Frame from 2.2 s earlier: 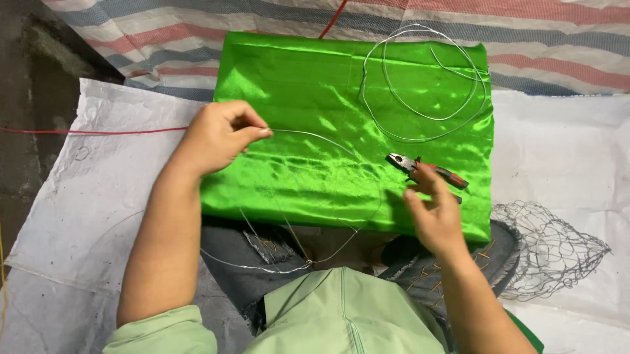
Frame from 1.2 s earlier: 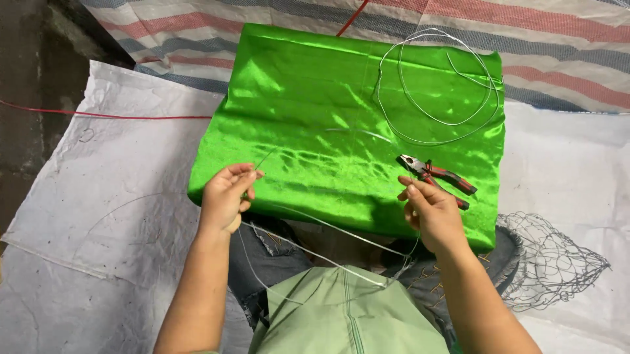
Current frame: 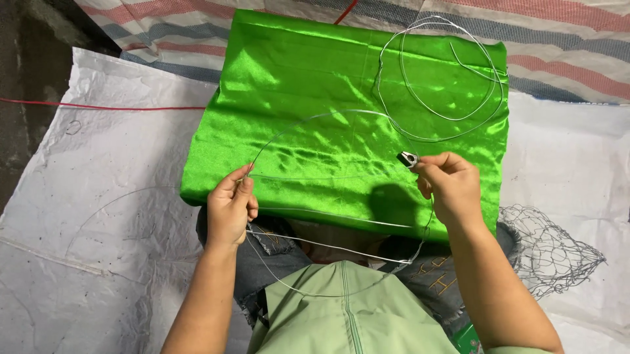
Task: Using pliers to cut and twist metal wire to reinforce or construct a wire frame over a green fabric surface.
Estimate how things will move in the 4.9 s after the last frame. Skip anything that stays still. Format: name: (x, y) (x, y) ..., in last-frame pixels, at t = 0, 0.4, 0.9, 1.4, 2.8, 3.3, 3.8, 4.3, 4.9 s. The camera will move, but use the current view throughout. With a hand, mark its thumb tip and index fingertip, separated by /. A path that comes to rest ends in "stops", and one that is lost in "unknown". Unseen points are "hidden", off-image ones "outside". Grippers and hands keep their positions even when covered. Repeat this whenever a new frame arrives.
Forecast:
oval wire frame with crossbars: (338, 204) (332, 211) (337, 191) (320, 203) (317, 206) (321, 204) (334, 206) (327, 206) (301, 208)
red and black pliers: (417, 163) (417, 163) (417, 163) (417, 163) (417, 163) (417, 163) (417, 163) (428, 170) (431, 190)
left hand: (249, 177)/(251, 168) (241, 188)/(245, 183) (251, 207)/(252, 203) (333, 124)/(328, 124) (346, 155)/(351, 115) (351, 147)/(357, 138) (364, 136)/(363, 140) (372, 132)/(368, 143) (381, 167)/(364, 169)
right hand: (419, 164)/(422, 161) (419, 196)/(420, 192) (420, 151)/(412, 137) (362, 131)/(353, 125) (375, 145)/(364, 142) (379, 147)/(368, 141) (443, 151)/(447, 133) (429, 189)/(442, 164) (396, 217)/(394, 162)

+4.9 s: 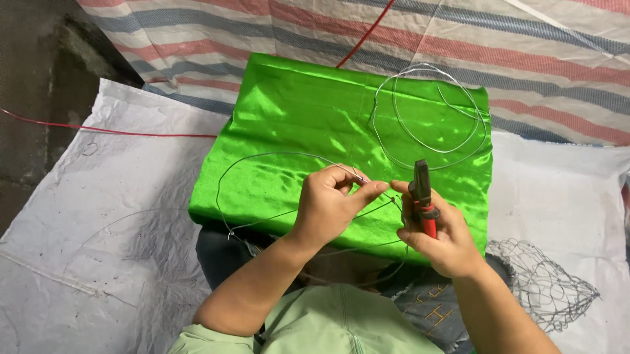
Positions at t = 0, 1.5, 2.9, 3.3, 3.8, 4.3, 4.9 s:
oval wire frame with crossbars: (313, 218) (293, 231) (294, 216) (294, 218) (288, 216) (283, 208) (283, 206)
red and black pliers: (425, 203) (370, 222) (386, 228) (383, 228) (366, 226) (359, 215) (355, 219)
left hand: (384, 186)/(369, 188) (362, 253)/(344, 261) (372, 245)/(364, 247) (362, 243)/(359, 250) (352, 237)/(347, 253) (350, 236)/(340, 256) (348, 241)/(337, 258)
right hand: (396, 234)/(395, 186) (388, 256)/(368, 240) (394, 269)/(381, 258) (382, 269)/(372, 259) (358, 253)/(357, 235) (366, 237)/(372, 219) (368, 232)/(377, 218)

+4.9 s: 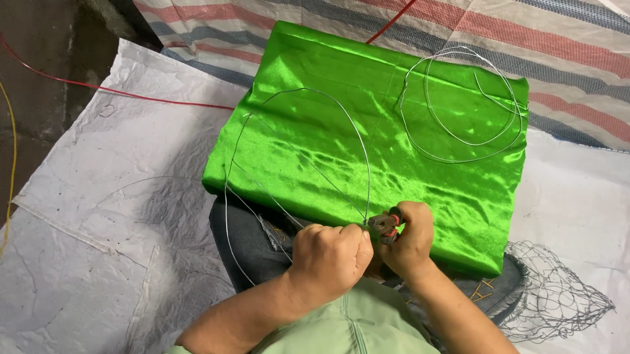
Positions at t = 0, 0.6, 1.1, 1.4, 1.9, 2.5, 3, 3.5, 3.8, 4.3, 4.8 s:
oval wire frame with crossbars: (297, 192) (289, 170) (310, 135) (312, 101) (328, 150) (332, 164) (332, 161) (330, 155) stops
red and black pliers: (390, 224) (430, 199) (461, 192) (453, 182) (420, 221) (384, 249) (379, 243) (415, 214) (411, 205) (420, 206) (412, 194)
left hand: (364, 233)/(351, 251) (357, 220)/(349, 225) (349, 215)/(347, 207) (347, 225)/(355, 215) (347, 211)/(349, 214) (364, 218)/(372, 208) (361, 206)/(367, 213) (360, 198)/(361, 207) (363, 194)/(359, 205) (367, 192)/(356, 205) (364, 186)/(357, 202)
right hand: (383, 223)/(394, 210) (430, 174)/(440, 174) (473, 151)/(466, 147) (459, 155)/(456, 134) (406, 202)/(412, 189) (378, 221)/(376, 220) (378, 218)/(372, 218) (437, 199)/(419, 178) (431, 187)/(418, 165) (435, 187)/(418, 162) (431, 177)/(419, 151)

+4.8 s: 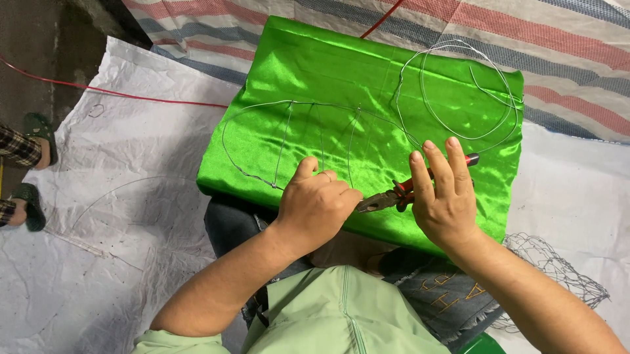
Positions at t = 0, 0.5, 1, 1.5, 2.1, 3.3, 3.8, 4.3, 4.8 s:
oval wire frame with crossbars: (319, 151) (318, 149) (320, 147) (325, 154) (327, 155) (335, 187) (330, 204) (331, 193) (342, 196)
red and black pliers: (406, 193) (396, 204) (399, 210) (409, 223) (430, 217) (441, 185) (442, 182) (364, 213) (398, 193)
left hand: (357, 186)/(349, 202) (343, 187)/(345, 203) (345, 189)/(354, 189) (358, 207)/(357, 208) (351, 215)/(350, 208) (363, 127)/(360, 124) (349, 142)/(345, 143) (324, 120)/(324, 118) (315, 128)/(317, 125)
right hand: (424, 175)/(411, 149) (411, 190)/(407, 179) (406, 223)/(408, 209) (403, 236)/(421, 253) (440, 228)/(453, 235) (419, 200)/(416, 196) (422, 198)/(421, 199) (377, 212)/(372, 203) (398, 200)/(393, 189)

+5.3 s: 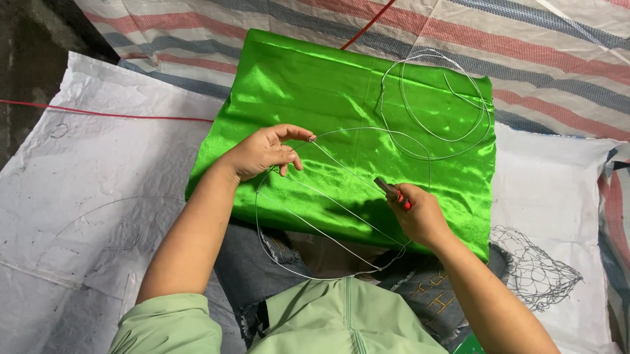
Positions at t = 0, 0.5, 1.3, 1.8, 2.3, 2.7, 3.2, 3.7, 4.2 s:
oval wire frame with crossbars: (342, 203) (363, 193) (401, 131) (394, 209) (402, 213) (419, 203) (389, 153) (332, 142) (334, 148)
red and black pliers: (398, 196) (417, 186) (573, 158) (533, 182) (540, 186) (546, 177) (582, 157) (387, 184) (371, 195)
left hand: (294, 157)/(308, 135) (318, 133)/(328, 114) (297, 141)/(298, 111) (289, 182)/(292, 161) (302, 186)/(305, 167) (308, 182)/(314, 172) (290, 163)/(301, 149) (302, 179)/(297, 173) (322, 192)/(329, 188)
right hand: (390, 206)/(391, 195) (406, 190)/(407, 184) (543, 155)/(545, 142) (500, 195)/(498, 181) (510, 194)/(511, 187) (527, 183)/(528, 170) (562, 147)/(562, 139) (393, 190)/(385, 173) (384, 190)/(364, 165)

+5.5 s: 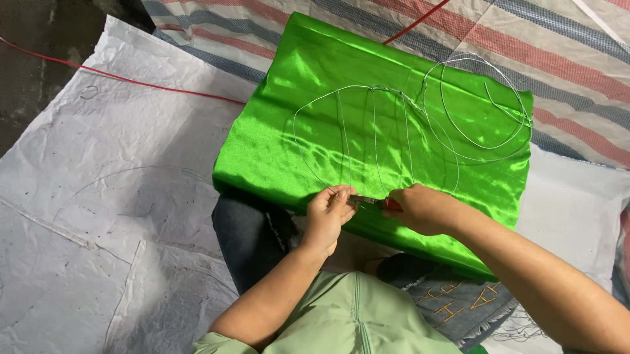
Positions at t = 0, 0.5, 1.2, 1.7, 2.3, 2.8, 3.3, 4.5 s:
oval wire frame with crossbars: (374, 145) (370, 143) (354, 166) (363, 168) (363, 168) (356, 162) (324, 173) (294, 167)
red and black pliers: (388, 205) (382, 203) (442, 158) (460, 168) (452, 160) (474, 157) (381, 83) (375, 110)
left hand: (342, 189)/(347, 189) (339, 185)/(333, 180) (303, 194)/(284, 168) (89, 317)/(68, 334) (128, 265)/(112, 260) (284, 112)/(279, 112) (275, 89)/(278, 86) (221, 143)/(219, 140)
right hand: (387, 212)/(398, 213) (382, 212)/(394, 214) (441, 169)/(440, 157) (458, 189)/(442, 168) (444, 179)/(433, 160) (456, 164)/(451, 161) (368, 104)/(367, 98) (360, 122)/(361, 120)

